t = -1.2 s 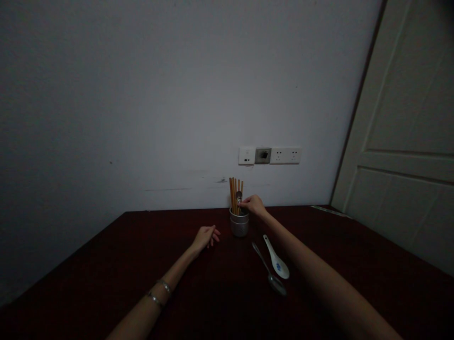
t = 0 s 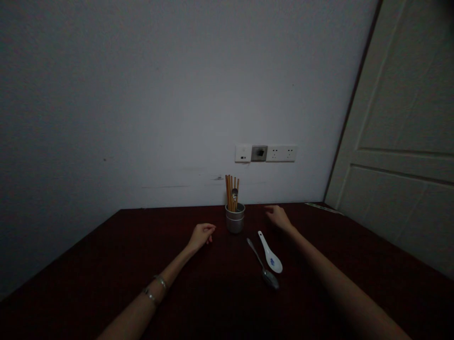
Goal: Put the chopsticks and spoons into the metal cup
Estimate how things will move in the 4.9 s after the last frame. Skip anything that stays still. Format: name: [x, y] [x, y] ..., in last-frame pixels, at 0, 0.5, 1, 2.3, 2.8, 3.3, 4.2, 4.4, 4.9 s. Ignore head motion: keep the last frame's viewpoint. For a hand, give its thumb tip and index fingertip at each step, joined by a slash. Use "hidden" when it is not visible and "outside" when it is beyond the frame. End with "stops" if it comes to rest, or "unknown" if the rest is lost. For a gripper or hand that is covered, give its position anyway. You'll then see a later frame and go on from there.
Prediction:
large metal spoon: [264, 267] [264, 267] [264, 267] [266, 264] [250, 217] [240, 214] [237, 223] [242, 226] [244, 229]
left hand: [215, 228]/[216, 229] [211, 231]/[215, 228] [238, 256]/[236, 252] [258, 263]/[260, 260] [250, 222]/[249, 223] [242, 216]/[238, 219] [240, 224]/[237, 228] [243, 228]/[241, 231] [245, 234]/[243, 235]
right hand: [269, 214]/[264, 209] [278, 229]/[276, 224] [277, 228]/[275, 225] [279, 230]/[276, 225] [278, 230]/[276, 225] [278, 230]/[276, 225] [248, 217]/[243, 215] [245, 225]/[241, 224] [244, 227]/[243, 229]

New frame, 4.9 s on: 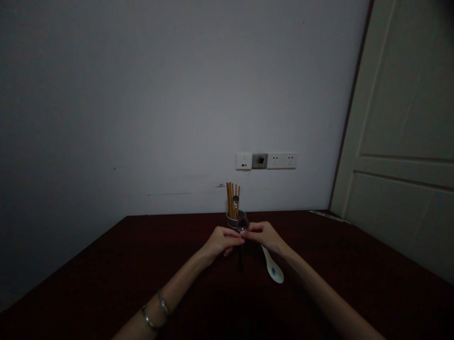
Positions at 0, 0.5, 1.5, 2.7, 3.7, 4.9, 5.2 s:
large metal spoon: [242, 236] [241, 196] hidden [233, 208] stops
left hand: [244, 242]/[243, 242] [226, 240]/[227, 242] [226, 249]/[230, 251] [228, 249]/[230, 251] [247, 254]/[247, 251] [267, 241]/[269, 245] [266, 235]/[269, 238]
right hand: [242, 234]/[242, 237] [241, 193]/[244, 196] unknown

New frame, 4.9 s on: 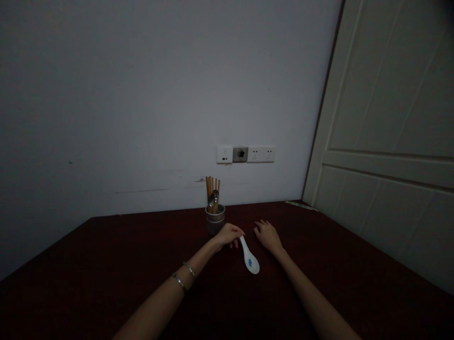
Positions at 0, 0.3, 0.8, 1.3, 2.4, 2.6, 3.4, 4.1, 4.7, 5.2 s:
white ceramic spoon: [249, 258] [250, 252] [232, 229] [223, 234] [223, 209] [226, 200] [221, 189] [214, 209] stops
left hand: [244, 234]/[246, 237] [243, 227]/[246, 230] [227, 201]/[230, 204] [219, 205]/[221, 208] [207, 203]/[209, 204] [212, 212]/[213, 216] [225, 254]/[221, 264] stops
right hand: [256, 228]/[255, 223] [256, 228]/[255, 223] [256, 228]/[255, 223] [256, 223]/[255, 222] [235, 209]/[237, 216] [234, 193]/[235, 199] [220, 176]/[225, 180] [213, 201]/[216, 204] [214, 205]/[216, 207] [215, 208]/[217, 207]

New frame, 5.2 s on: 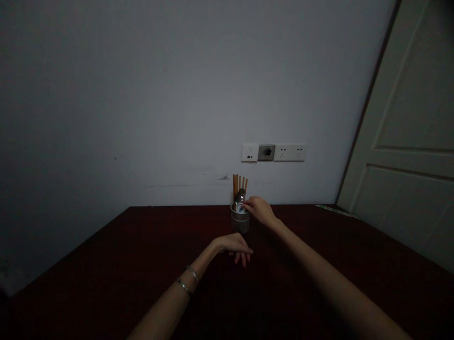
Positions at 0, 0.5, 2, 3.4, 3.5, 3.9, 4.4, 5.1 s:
left hand: [256, 254]/[249, 264] [253, 257]/[250, 263] [198, 230]/[197, 223] [197, 232]/[196, 224] [197, 232]/[196, 224] [197, 232]/[196, 224] [198, 232]/[196, 224] [238, 218]/[219, 200]
right hand: [243, 206]/[243, 206] [263, 208]/[263, 204] [277, 236]/[274, 229] stops

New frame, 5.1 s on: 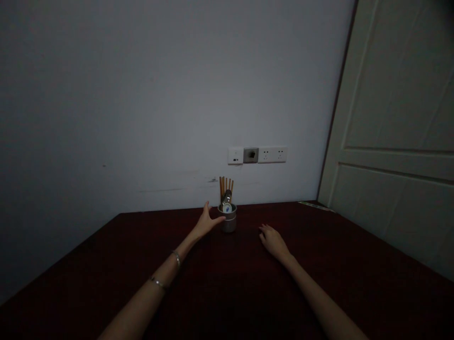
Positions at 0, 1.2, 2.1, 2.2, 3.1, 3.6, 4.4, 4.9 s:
small metal spoon: [229, 195] [228, 196] [164, 200] [152, 204] [135, 212] stops
large metal spoon: [226, 200] [226, 200] [159, 206] [146, 210] [130, 219] stops
white ceramic spoon: [227, 208] [227, 209] [160, 215] [148, 220] [132, 228] stops
metal cup: [228, 219] [228, 219] [161, 228] [149, 233] [134, 240] stops
left hand: [224, 217]/[207, 202] [233, 217]/[223, 205] [166, 222]/[157, 212] [155, 226]/[144, 217] [141, 236]/[125, 225] [131, 257]/[116, 232] [110, 241]/[114, 236] [112, 241]/[119, 236]
right hand: [262, 234]/[259, 228] [262, 234]/[259, 229] [262, 235]/[260, 230] [262, 235]/[260, 230] [262, 236]/[260, 231] [253, 230]/[254, 230] [166, 224]/[162, 223] [130, 220]/[130, 220]

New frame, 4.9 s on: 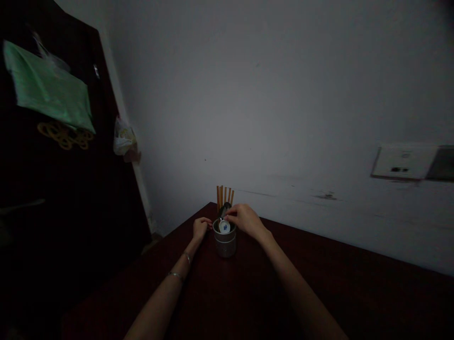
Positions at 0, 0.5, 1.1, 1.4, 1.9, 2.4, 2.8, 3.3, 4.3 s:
white ceramic spoon: [224, 227] [225, 228] [225, 227] [227, 224] [228, 216] [235, 208] [236, 210] [225, 189] hidden
left hand: [207, 226]/[212, 223] [208, 226]/[213, 223] [207, 222]/[211, 219] [210, 206]/[212, 202] [202, 192]/[205, 190] [237, 204]/[236, 203] [238, 210]/[231, 218] [227, 189]/[225, 201] [214, 206]/[212, 207]
right hand: [225, 218]/[224, 217] [224, 222]/[224, 220] [226, 223]/[227, 222] [229, 219]/[230, 219] [233, 206]/[233, 207] [240, 194]/[239, 192] [241, 194]/[239, 192] [233, 209]/[229, 209] unknown

